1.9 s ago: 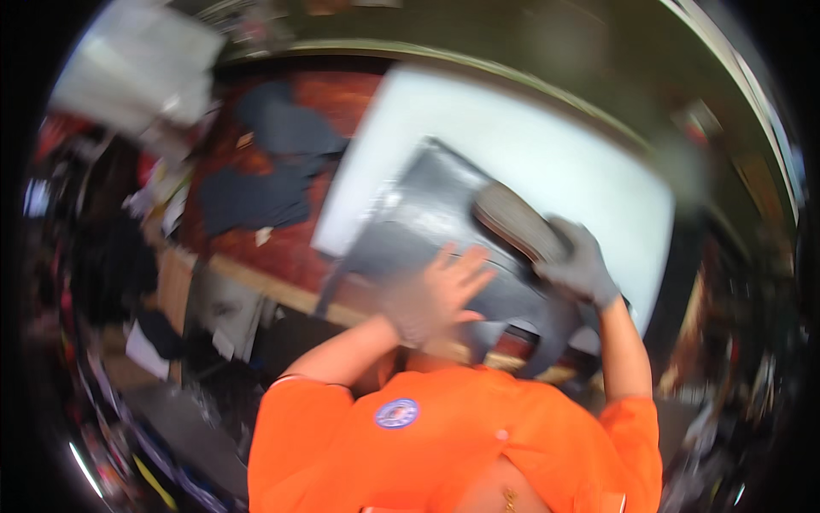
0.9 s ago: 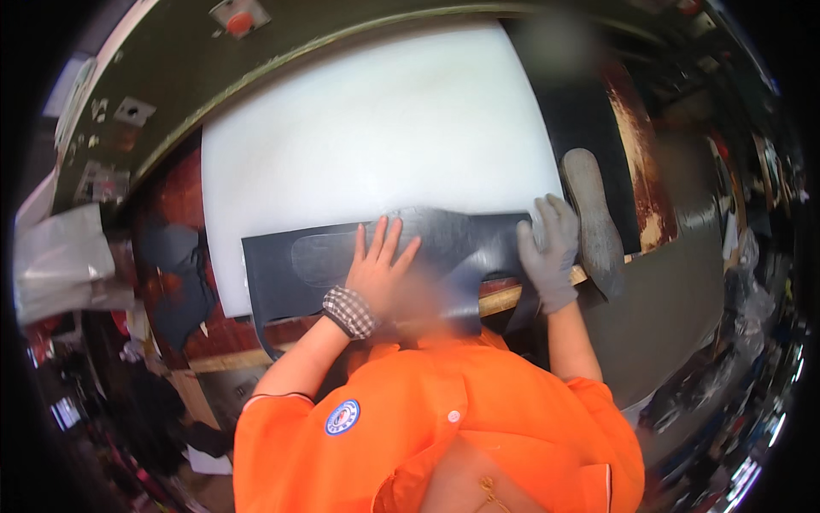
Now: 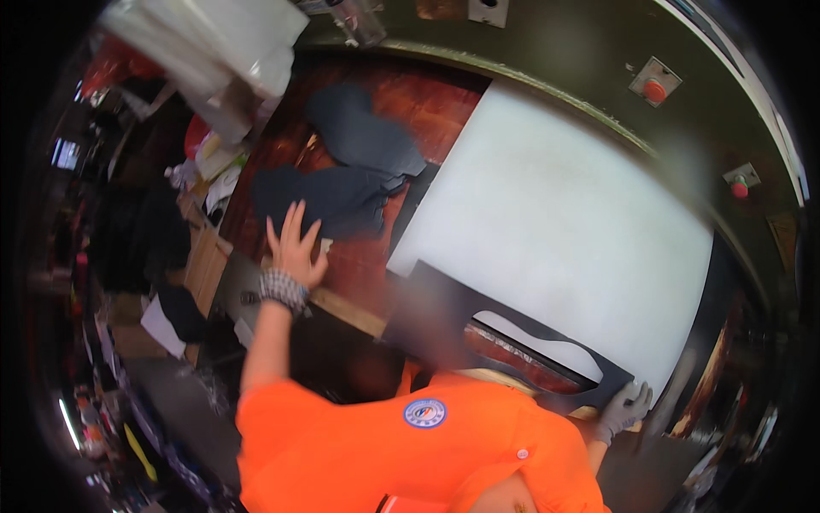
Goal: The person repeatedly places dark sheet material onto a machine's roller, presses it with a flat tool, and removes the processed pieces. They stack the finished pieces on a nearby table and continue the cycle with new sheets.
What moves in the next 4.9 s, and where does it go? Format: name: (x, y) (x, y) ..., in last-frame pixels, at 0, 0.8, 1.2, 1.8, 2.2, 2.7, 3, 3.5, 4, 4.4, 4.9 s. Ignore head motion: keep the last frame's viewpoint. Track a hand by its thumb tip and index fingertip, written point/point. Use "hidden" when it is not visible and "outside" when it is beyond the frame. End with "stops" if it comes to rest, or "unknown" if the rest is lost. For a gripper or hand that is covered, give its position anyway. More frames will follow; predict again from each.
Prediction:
dark sheet with sole cut-outs: (493, 336) (510, 357) (583, 467) (352, 459) stops
large dark sheet: hidden hidden hidden (496, 500) (496, 500) (498, 484) (495, 479) (497, 493) outside outside outside
left hand: (316, 247)/(319, 226) (488, 269)/(489, 267) (536, 464)/(539, 457) (344, 408)/(343, 412) (447, 396)/(444, 391) (461, 396)/(463, 390) (454, 399)/(452, 390) (470, 411)/(471, 389) (498, 479)/(504, 466) (527, 487)/(534, 472) (528, 479)/(525, 468)
right hand: (630, 385)/(645, 382) (557, 482)/(558, 478) unknown

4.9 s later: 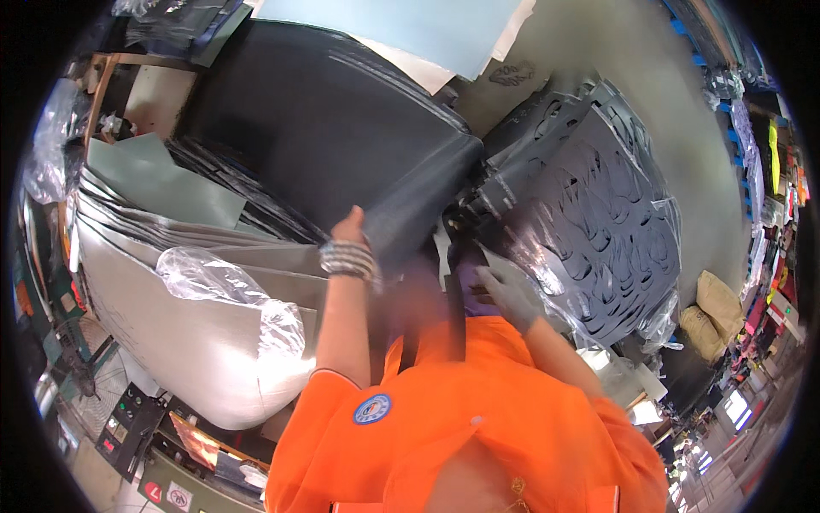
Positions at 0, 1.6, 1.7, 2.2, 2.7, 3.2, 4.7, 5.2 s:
large dark sheet: (333, 147) outside outside hidden hidden hidden (59, 267) outside
large dark sheet: hidden (378, 248) (380, 233) (390, 162) hidden (190, 493) (198, 299) (178, 284)
left hand: (353, 207)/(361, 220) (350, 262)/(342, 244) (343, 260)/(333, 243) (347, 234)/(348, 229) (227, 495)/(228, 457) unknown

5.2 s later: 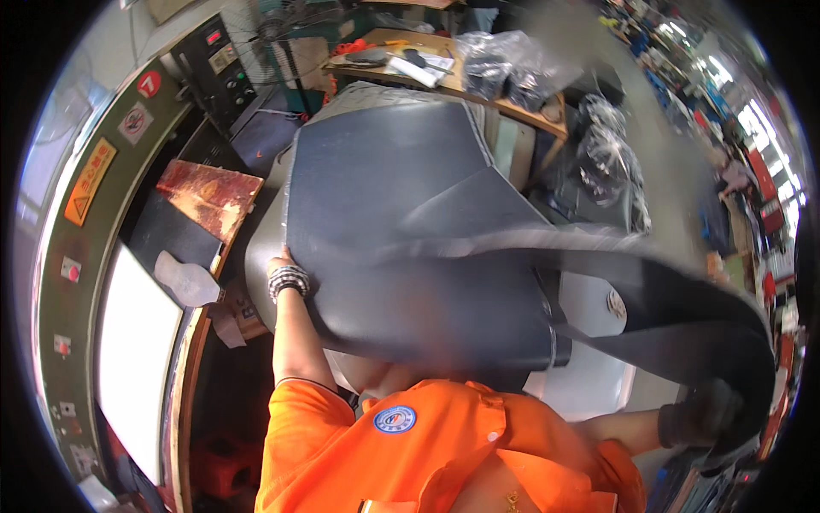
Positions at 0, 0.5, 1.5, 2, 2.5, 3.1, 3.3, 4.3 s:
large dark sheet: (602, 289) (547, 338) (609, 505) (602, 492) outside (181, 427) (160, 389) (141, 370)
large dark sheet: (397, 224) (382, 224) (419, 239) (408, 214) stops
left hand: (287, 246)/(285, 265) (300, 324)/(308, 317) (436, 320)/(429, 307) (509, 457)/(521, 413) outside (190, 476)/(196, 471) (197, 484)/(194, 477) (116, 420)/(112, 419)
right hand: (727, 380)/(728, 391) (703, 492)/(700, 498) outside outside outside (92, 416)/(97, 399) (194, 311)/(205, 300) (109, 310)/(113, 286)

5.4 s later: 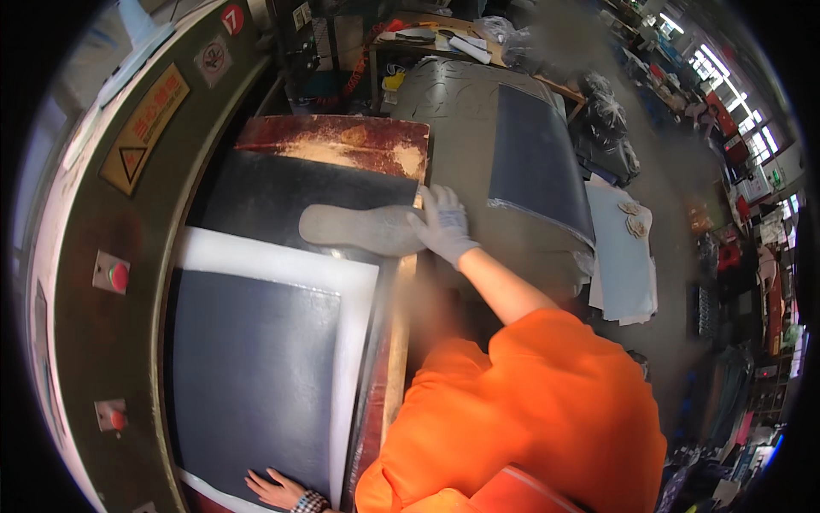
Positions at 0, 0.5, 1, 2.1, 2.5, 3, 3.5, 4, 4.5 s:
sole-shaped cutting die: (365, 228) (360, 235) (296, 303) (247, 460) (272, 462) (272, 462) (272, 462) (334, 486) (343, 437)
red wooden sliding table with white cutting board: (269, 366) (269, 366) (269, 366) (290, 374) (318, 390) (336, 383) (330, 341) (361, 370) (376, 424)
left hand: (265, 470)/(247, 473) (268, 473)/(251, 477) (300, 503)/(286, 509) (300, 478)/(278, 480) (332, 500)/(320, 505) (346, 497)/(344, 495) (358, 507)/(357, 509) outside (409, 506)/(390, 510)
right hand: (409, 220)/(420, 190) (405, 265)/(374, 230) (328, 340)/(299, 290) (280, 476)/(245, 453) (232, 292)/(244, 235) (305, 314)/(316, 236) (375, 406)/(378, 401) (391, 504)/(358, 497) (417, 466)/(367, 467)

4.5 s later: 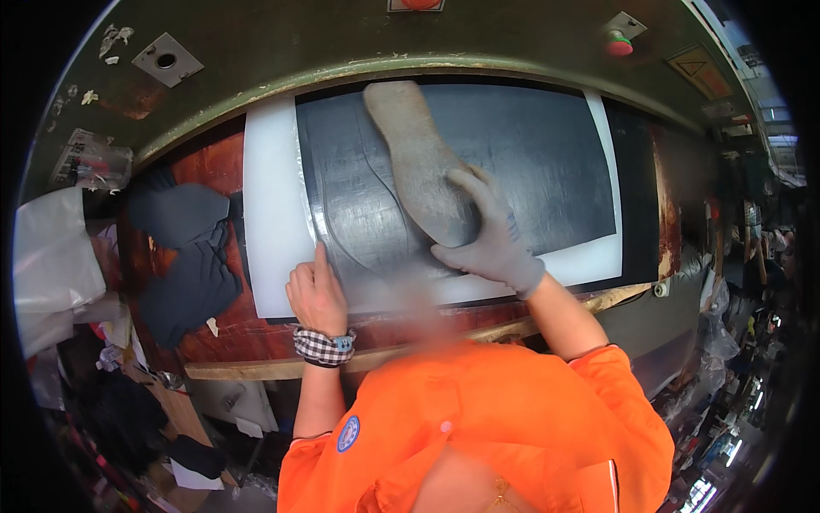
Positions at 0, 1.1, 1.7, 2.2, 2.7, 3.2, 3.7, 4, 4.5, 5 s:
sole-shaped cutting die: (420, 163) (409, 120) (409, 120) (420, 166) (462, 147) (473, 94) (473, 94) (473, 94) (456, 146) (521, 161)
red wooden sliding table with white cutting board: (429, 205) (427, 136) (452, 169) (449, 203) (450, 186) (450, 117) (456, 110) (474, 130) (479, 187) (479, 187)
left hand: (326, 272)/(320, 243) (338, 172)/(336, 171) (357, 242)/(355, 244) (354, 278)/(346, 246) (336, 245)/(328, 214) (359, 192)/(357, 167) (361, 179)/(359, 171) (369, 219)/(367, 217) (327, 238)/(321, 207) (321, 258)/(319, 228)
right hand: (441, 246)/(451, 172) (570, 55)/(624, 61) (525, 174)/(526, 163) (454, 252)/(467, 174) (472, 213)/(495, 148) (580, 30)/(641, 48) (542, 119)/(558, 102) (508, 189)/(507, 182) (457, 218)/(482, 159) (518, 238)/(548, 179)

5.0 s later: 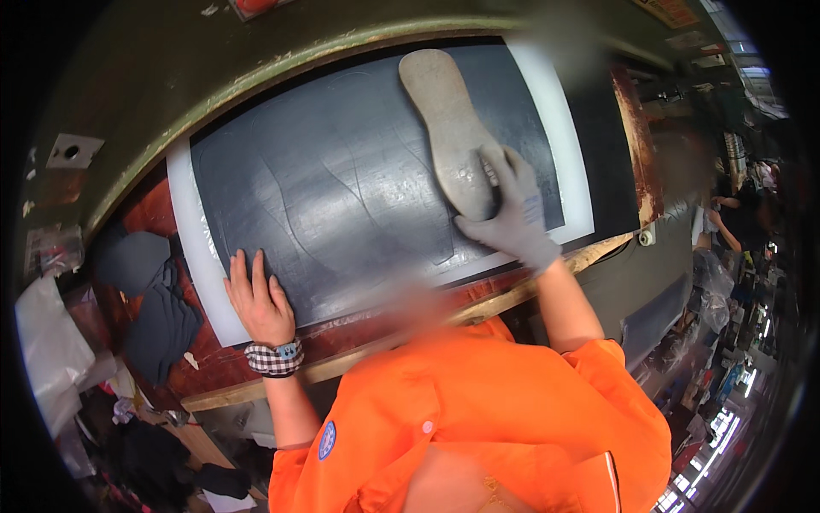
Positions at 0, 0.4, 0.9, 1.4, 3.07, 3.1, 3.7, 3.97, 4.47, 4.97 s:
sole-shaped cutting die: (452, 132) (433, 89) (434, 47) (434, 47) (471, 75) (469, 70) (465, 48) (465, 48) (470, 88) (562, 170)
large dark sheet: (378, 180) (378, 180) (378, 180) (378, 180) (365, 144) (364, 140) (344, 94) (344, 94) (344, 94) (385, 214)
red wooden sliding table with white cutting board: (384, 199) (375, 129) (368, 76) (380, 91) (392, 155) (391, 149) (375, 124) (374, 125) (377, 188) (390, 223)
left hand: (268, 278)/(258, 250) (239, 215)/(232, 189) (278, 178)/(275, 164) (280, 183)/(278, 182) (237, 217)/(232, 195) (232, 212)/(229, 190) (280, 180)/(280, 168) (291, 193)/(290, 192) (313, 275)/(312, 274) (333, 313)/(312, 280)
right hand: (465, 217)/(487, 146) (435, 139)/(465, 68) outside (441, 132)/(444, 119) (474, 101)/(527, 54) (475, 81)/(532, 37) (492, 26)/(553, 11) (451, 141)/(454, 127) (471, 135)/(505, 89) (566, 211)/(572, 177)

